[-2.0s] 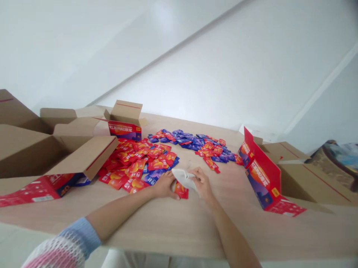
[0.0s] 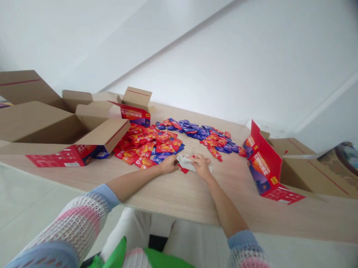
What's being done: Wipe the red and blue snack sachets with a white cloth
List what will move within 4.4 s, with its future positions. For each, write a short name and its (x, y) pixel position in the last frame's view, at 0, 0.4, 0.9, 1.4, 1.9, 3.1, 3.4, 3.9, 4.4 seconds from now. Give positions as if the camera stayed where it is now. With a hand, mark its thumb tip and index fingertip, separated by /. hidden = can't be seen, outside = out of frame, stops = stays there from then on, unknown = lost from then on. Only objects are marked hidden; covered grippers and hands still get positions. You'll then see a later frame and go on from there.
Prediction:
white cloth: (189, 163) (202, 167) (198, 166) (202, 163) (195, 162) (193, 166) (202, 165) (209, 167) (202, 168)
red snack sachet: (183, 167) (189, 163) (185, 164) (183, 164) (182, 167) (181, 175) (186, 168) (181, 163) (179, 162)
left hand: (181, 170)/(182, 159) (182, 169)/(180, 153) (178, 166)/(181, 160) (178, 171)/(182, 163) (179, 178)/(181, 172) (180, 180)/(185, 174) (182, 178)/(185, 171) (176, 171)/(179, 167) (181, 171)/(173, 162)
right hand: (190, 162)/(187, 158) (194, 163)/(190, 160) (192, 168)/(187, 163) (192, 159)/(188, 154) (192, 161)/(187, 156) (182, 170)/(180, 169) (189, 163)/(188, 159) (202, 157)/(201, 155) (191, 162)/(190, 159)

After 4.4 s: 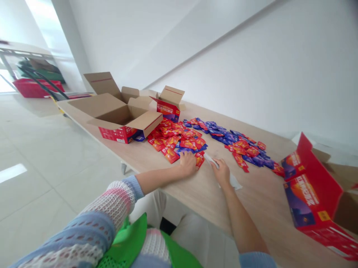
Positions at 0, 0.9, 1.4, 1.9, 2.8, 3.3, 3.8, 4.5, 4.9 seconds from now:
white cloth: (222, 170) (223, 171) (223, 171) (218, 164) (242, 161) (250, 172) (233, 173) (219, 176) (235, 175)
red snack sachet: (241, 162) (241, 162) (241, 162) (241, 162) (238, 158) (237, 156) (214, 171) (210, 172) (208, 172)
left hand: (200, 168)/(193, 157) (171, 141)/(166, 140) (177, 138)/(180, 138) (208, 156)/(213, 153) (206, 162)/(210, 164) (204, 161)/(207, 163) (208, 165)/(212, 161) unknown
right hand: (212, 162)/(211, 159) (209, 164)/(209, 159) (208, 165)/(210, 165) (219, 159)/(222, 158) (251, 158)/(257, 156) (239, 156)/(244, 160) (218, 165)/(219, 158) (204, 180)/(203, 169) (220, 169)/(219, 165)

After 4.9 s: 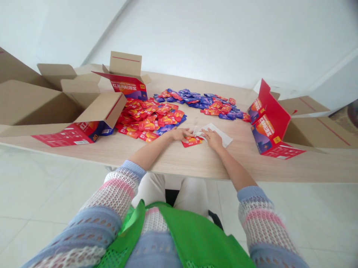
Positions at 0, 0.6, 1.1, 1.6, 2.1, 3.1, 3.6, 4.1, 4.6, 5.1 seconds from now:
white cloth: (215, 135) (208, 134) (203, 134) (199, 134) (206, 134) (205, 128) (209, 127) (196, 131) (203, 129) (197, 129)
red snack sachet: (192, 141) (192, 141) (191, 142) (191, 139) (191, 136) (194, 135) (196, 134) (188, 138) (189, 135) (188, 133)
left hand: (188, 143)/(194, 136) (194, 142)/(189, 135) (194, 143)/(190, 136) (195, 143)/(191, 135) (197, 142)/(190, 133) (197, 139)/(192, 133) (192, 140)/(192, 129) (191, 139)/(190, 134) (188, 137)/(190, 133) (190, 139)/(191, 129)
right hand: (202, 134)/(200, 131) (195, 137)/(194, 133) (195, 140)/(191, 138) (195, 137)/(192, 137) (196, 137)/(197, 131) (195, 130)/(194, 125) (208, 121)/(207, 122) (190, 132)/(190, 126) (195, 132)/(196, 123) (187, 132)/(187, 123)

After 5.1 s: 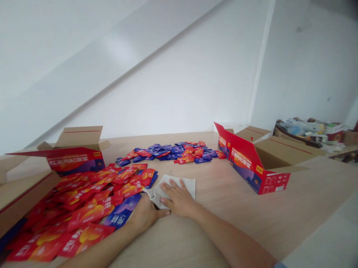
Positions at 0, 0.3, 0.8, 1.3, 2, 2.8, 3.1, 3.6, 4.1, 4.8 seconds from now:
white cloth: (175, 191) (184, 187) (167, 201) (183, 186) (171, 195) (179, 191) (187, 186) (167, 194) (181, 193) (177, 192)
left hand: (169, 212)/(168, 193) (168, 213)/(168, 197) (165, 208)/(166, 197) (166, 211)/(165, 196) (166, 213)/(168, 202) (168, 210)/(166, 199) (169, 209)/(166, 196) unknown
right hand: (162, 201)/(160, 187) (171, 192)/(170, 184) (164, 205)/(158, 196) (174, 190)/(174, 183) (168, 202)/(163, 192) (176, 187)/(169, 182) (171, 204)/(170, 183) (171, 191)/(164, 188) (172, 198)/(169, 188) (172, 195)/(169, 188)

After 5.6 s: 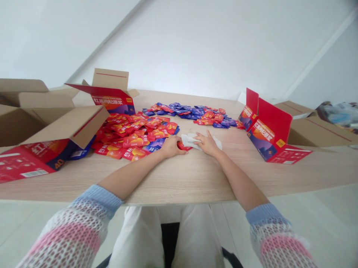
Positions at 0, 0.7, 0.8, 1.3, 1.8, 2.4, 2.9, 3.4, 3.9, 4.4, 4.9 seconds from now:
white cloth: (200, 141) (190, 144) (197, 143) (206, 141) (205, 142) (205, 143) (205, 142) (200, 137) (208, 126) (208, 134) (201, 145)
red snack sachet: (184, 146) (182, 148) (181, 148) (144, 124) hidden hidden hidden hidden hidden hidden hidden
red snack sachet: (204, 122) (204, 122) (204, 122) (204, 122) (204, 122) (204, 122) (204, 122) (198, 131) (192, 141) (185, 151) (186, 158)
left hand: (187, 154)/(183, 144) (183, 155)/(183, 150) (183, 153)/(184, 145) (152, 129)/(143, 120) (140, 132)/(130, 130) (146, 134)/(136, 131) (166, 116)/(166, 118) unknown
right hand: (194, 142)/(190, 140) (186, 146)/(182, 142) (191, 143)/(188, 139) (199, 142)/(196, 137) (198, 142)/(196, 138) (198, 144)/(196, 139) (197, 144)/(196, 138) (200, 135)/(199, 134) (217, 127)/(214, 127) (213, 132)/(214, 130) (192, 146)/(197, 132)

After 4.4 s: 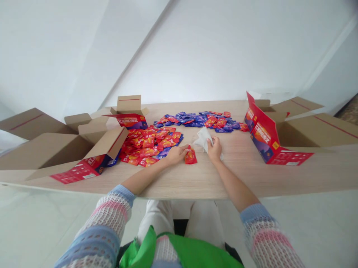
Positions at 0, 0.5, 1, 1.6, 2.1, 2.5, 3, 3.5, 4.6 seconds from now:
white cloth: (206, 141) (200, 151) (206, 148) (193, 154) (197, 148) (207, 145) (195, 150) (208, 146) (196, 157)
left hand: (188, 151)/(190, 145) (193, 162)/(194, 152) (190, 166)/(189, 146) stops
right hand: (209, 139)/(212, 137) (192, 152)/(197, 140) (194, 147)/(195, 142) (188, 156)/(187, 154) (188, 150)/(188, 146) (198, 144)/(200, 143) (188, 154)/(187, 151) (200, 143)/(201, 142) (194, 156)/(192, 158)

